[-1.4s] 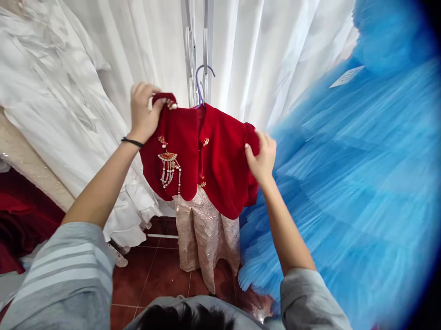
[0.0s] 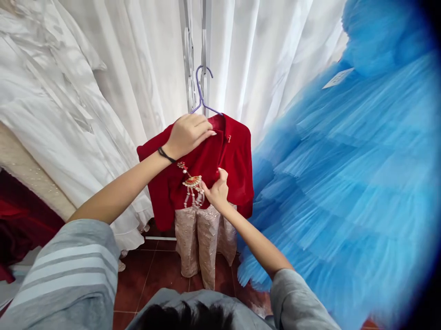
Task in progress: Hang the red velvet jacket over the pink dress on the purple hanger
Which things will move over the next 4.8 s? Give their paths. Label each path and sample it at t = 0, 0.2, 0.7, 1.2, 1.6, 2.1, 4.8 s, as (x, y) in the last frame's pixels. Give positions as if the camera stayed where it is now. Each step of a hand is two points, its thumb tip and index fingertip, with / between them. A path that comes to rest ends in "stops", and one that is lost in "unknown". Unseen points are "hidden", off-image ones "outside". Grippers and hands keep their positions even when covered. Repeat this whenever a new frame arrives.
left hand: (210, 134)/(206, 136) (206, 144)/(203, 145) (204, 138)/(201, 141) (196, 160)/(195, 154) (183, 148)/(181, 154) (182, 173)/(163, 159) (144, 148)/(136, 137)
right hand: (204, 176)/(219, 166) (217, 168)/(229, 159) (182, 161)/(178, 157) unknown

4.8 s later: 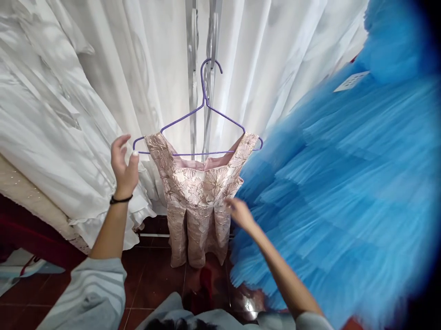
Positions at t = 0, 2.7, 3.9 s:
pink brocade dress: (200, 197) hidden (200, 209)

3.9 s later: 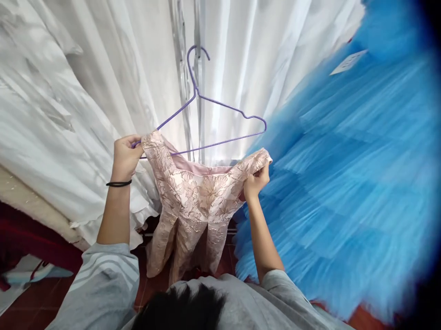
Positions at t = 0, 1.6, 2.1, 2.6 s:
pink brocade dress: (198, 204) (198, 192) stops

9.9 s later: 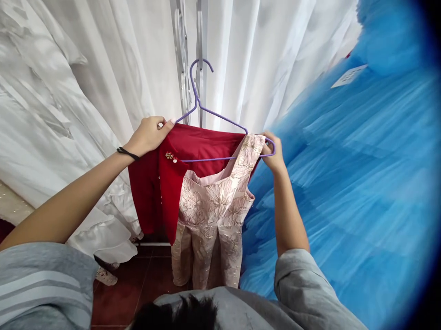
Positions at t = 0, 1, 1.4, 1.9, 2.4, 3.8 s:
red velvet jacket: (169, 174) (194, 157) (192, 172) (190, 172) (192, 177) (195, 170)
left hand: (175, 121)/(165, 133) (171, 132)/(167, 130) (172, 129)/(169, 130) (185, 170)/(189, 160) (179, 133)/(182, 133) (214, 187)/(201, 165)
right hand: (250, 140)/(248, 142) (269, 139)/(270, 137) (238, 149)/(235, 124) (223, 169)/(226, 146) (222, 125)/(225, 111) (233, 206)/(236, 206)

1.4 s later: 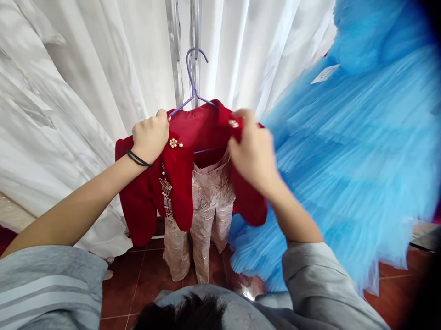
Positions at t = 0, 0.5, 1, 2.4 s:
left hand: (169, 119)/(164, 120) (182, 158)/(185, 149) (176, 122)/(178, 123) (210, 175)/(196, 155)
right hand: (232, 137)/(230, 114) (218, 157)/(220, 135) (217, 115)/(219, 102) (226, 194)/(228, 193)

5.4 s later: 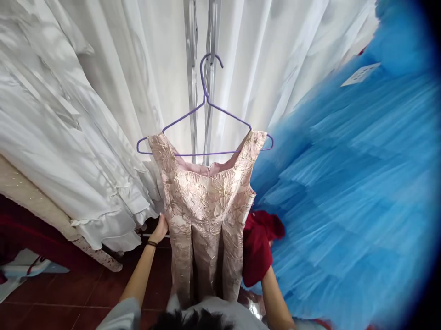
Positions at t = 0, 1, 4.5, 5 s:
pink brocade dress: (205, 209) (202, 201) (179, 207) (204, 201)
purple hanger: (206, 108) (206, 108) (197, 105) (210, 106)
left hand: (180, 212)/(180, 215) (139, 164)/(131, 148) (144, 145)/(135, 134) (155, 137)/(136, 136)

